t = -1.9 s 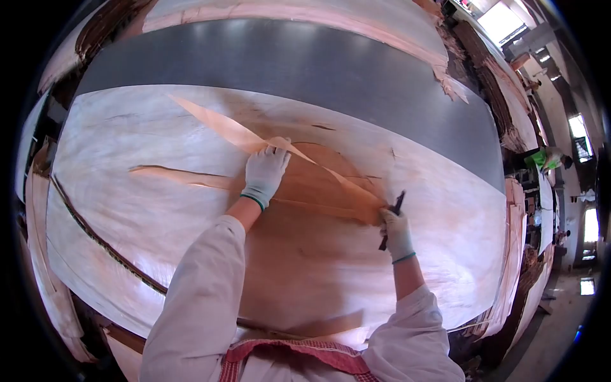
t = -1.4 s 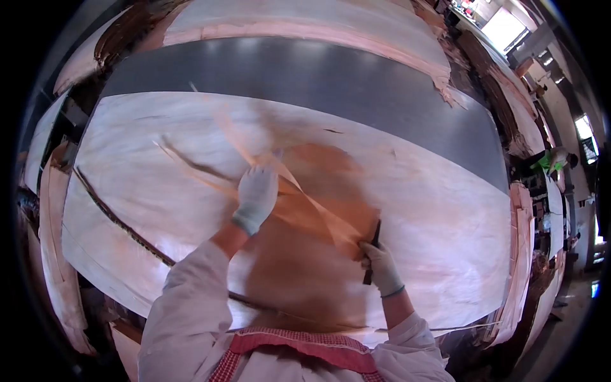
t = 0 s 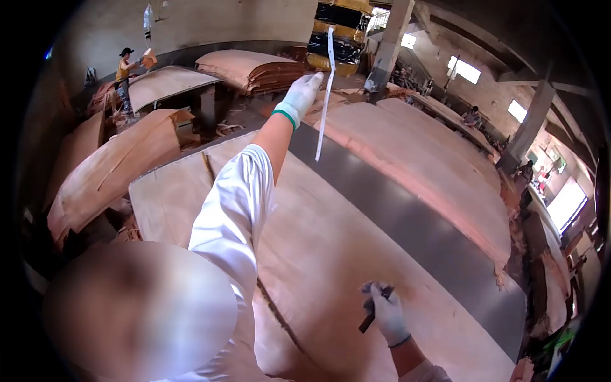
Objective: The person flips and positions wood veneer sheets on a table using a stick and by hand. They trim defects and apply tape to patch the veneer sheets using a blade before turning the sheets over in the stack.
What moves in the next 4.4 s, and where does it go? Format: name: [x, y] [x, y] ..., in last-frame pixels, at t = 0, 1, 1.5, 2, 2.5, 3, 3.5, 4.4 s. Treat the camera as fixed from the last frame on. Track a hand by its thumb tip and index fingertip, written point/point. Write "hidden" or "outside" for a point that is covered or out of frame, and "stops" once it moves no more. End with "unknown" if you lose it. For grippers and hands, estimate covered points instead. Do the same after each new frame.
black-handled blade: [374, 309] [331, 195] [388, 306] [396, 331] [406, 309] [431, 314] [432, 320] [458, 328]
white tape strip: [327, 95] [293, 100] [369, 300] [394, 304] [398, 294] [403, 285] stops
left hand: [321, 76]/[324, 79] [308, 138]/[315, 139] [377, 299]/[382, 297] [403, 289]/[403, 286] [405, 287]/[407, 276] [419, 311]/[422, 306] [416, 314]/[420, 306] [434, 325]/[439, 318]
right hand: [375, 284]/[368, 287] [328, 183]/[332, 178] [380, 301]/[398, 288] [397, 313]/[394, 317] [403, 305]/[404, 308] [427, 315]/[429, 315] [428, 320]/[432, 321] [453, 322]/[454, 328]

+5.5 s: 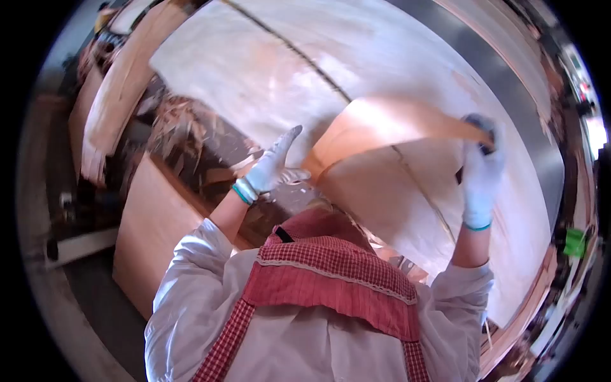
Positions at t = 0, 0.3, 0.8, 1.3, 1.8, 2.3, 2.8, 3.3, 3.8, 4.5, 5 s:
black-handled blade: [475, 155] [424, 47] outside [129, 68] [145, 42] [170, 34] [159, 17] [124, 9] [111, 18] [101, 37] [137, 32]
long orange veneer strip: [391, 119] [259, 11] [154, 17] [156, 50] [148, 54] [180, 45] [141, 38] [127, 21] [123, 9] [100, 51] [115, 53]
left hand: [306, 176]/[297, 128] [271, 189]/[244, 152] [168, 126]/[170, 122] [136, 94]/[139, 91] [135, 60]/[136, 57] [181, 53]/[182, 53] [145, 14]/[150, 14] [119, 13]/[125, 9] [127, 18]/[126, 19] [109, 49]/[111, 48] [104, 68]/[102, 70]
right hand: [468, 137]/[471, 117] outside outside [130, 75]/[125, 60] [140, 46]/[145, 44] [167, 35]/[171, 35] [158, 16]/[159, 17] [121, 13]/[122, 13] [110, 11]/[111, 10] [98, 37]/[98, 37] [136, 33]/[137, 34]

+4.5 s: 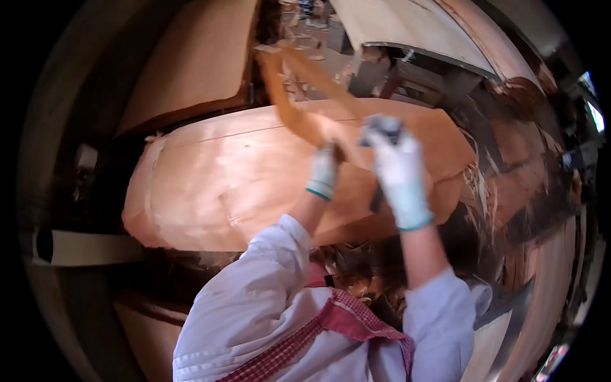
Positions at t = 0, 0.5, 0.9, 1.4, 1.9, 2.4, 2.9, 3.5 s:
black-handled blade: [381, 172] [411, 246] [431, 307] [446, 351] [422, 356] [464, 344] [492, 357] hidden
large patched veneer sheet: [489, 349] [489, 349] [489, 349] [489, 349] [489, 349] [503, 371] [513, 379] outside
long bamboo stick: outside outside outside outside outside [481, 366] [481, 366] hidden
long orange veneer strip: [305, 105] [325, 145] hidden hidden hidden hidden hidden hidden
left hand: [329, 140]/[336, 149] [274, 151]/[265, 147] [461, 234]/[467, 229] [478, 343]/[481, 344] [469, 358]/[471, 356] [512, 314]/[509, 310] [501, 347]/[502, 348] [486, 329]/[486, 323]
right hand: [372, 129]/[370, 120] [408, 241]/[405, 240] [432, 295]/[426, 299] [455, 346]/[451, 343] [427, 355]/[427, 349] [467, 344]/[466, 339] [498, 359]/[495, 357] [428, 367]/[427, 366]

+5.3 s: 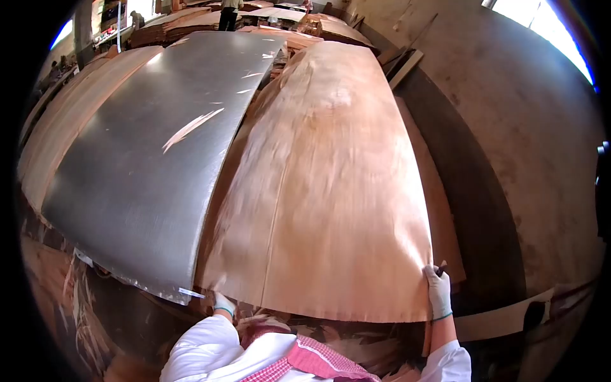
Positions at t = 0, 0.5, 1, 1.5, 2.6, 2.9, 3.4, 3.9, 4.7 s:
black-handled blade: [440, 270] [481, 256] [490, 248] [489, 247] [465, 255] [458, 257] [454, 262] [446, 264] [466, 297]
large patched veneer sheet: [325, 181] [376, 200] [397, 200] [402, 203] [380, 229] [375, 233] [381, 250] [381, 262] [390, 207]
left hand: [217, 285]/[223, 280] [287, 274]/[281, 271] [318, 267]/[312, 262] [340, 272]/[337, 269] [351, 293]/[350, 294] [349, 292]/[347, 291] [342, 295]/[340, 300] [341, 296]/[338, 297] [406, 293]/[402, 285]
right hand: [428, 266]/[423, 273] [474, 255]/[474, 261] [485, 249]/[485, 253] [486, 247]/[488, 249] [463, 256]/[467, 255] [455, 257]/[459, 257] [450, 262]/[452, 261] [445, 265]/[448, 265] [464, 296]/[467, 297]

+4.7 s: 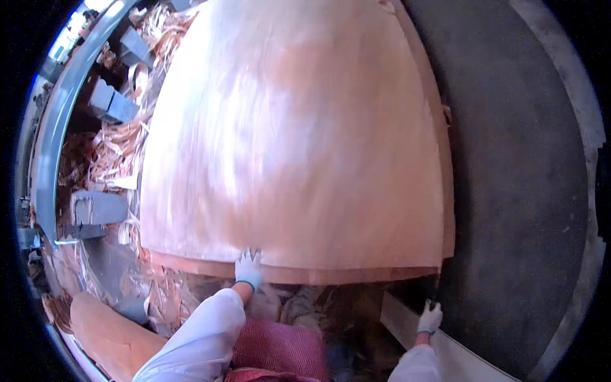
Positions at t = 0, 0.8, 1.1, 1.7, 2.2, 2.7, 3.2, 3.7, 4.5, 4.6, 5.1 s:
black-handled blade: [432, 305] [467, 249] [397, 290] [175, 329] [174, 360] [196, 360] [101, 298] hidden hidden hidden [43, 254]
long bamboo stick: [437, 282] [444, 88] [395, 245] [49, 120] hidden [37, 269] [57, 290] [66, 253] [38, 265] [35, 254] hidden
left hand: [262, 268]/[258, 250] [253, 268]/[254, 253] [246, 280]/[243, 269] [103, 191]/[112, 202] [79, 256]/[86, 260] [88, 311]/[94, 315] [79, 320]/[82, 320] [79, 331]/[81, 333] [55, 295]/[56, 295] [53, 297]/[52, 296] [47, 289]/[47, 289]
right hand: [427, 302]/[434, 304] [462, 244]/[470, 249] [385, 283]/[393, 289] [169, 328]/[173, 322] [166, 357]/[172, 356] [186, 357]/[194, 358] [96, 295]/[102, 299] [90, 279]/[95, 277] [54, 237]/[58, 238] [52, 235]/[57, 236] [38, 245]/[41, 246]

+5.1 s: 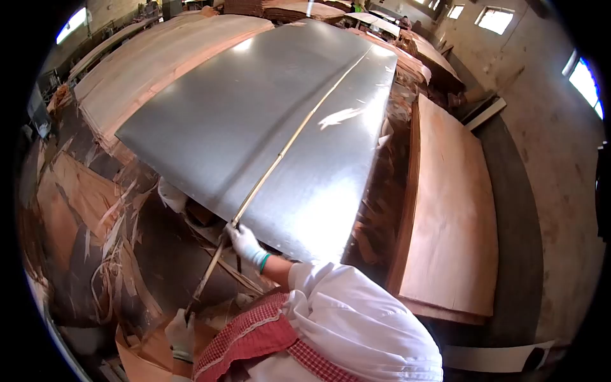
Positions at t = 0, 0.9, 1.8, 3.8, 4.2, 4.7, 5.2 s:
black-handled blade: [236, 250] [163, 130] [95, 129] hidden [90, 134] [95, 123] [91, 86]
long bamboo stick: [282, 156] [179, 70] stops
bundle of pale veneer sheets: [162, 67] [162, 67] [162, 67] [83, 68] [92, 76] stops
right hand: [226, 226]/[224, 229] [159, 113]/[163, 116] [93, 125]/[95, 127] [98, 128]/[97, 129] [97, 128]/[96, 129] [98, 119]/[98, 121] [91, 86]/[92, 85]

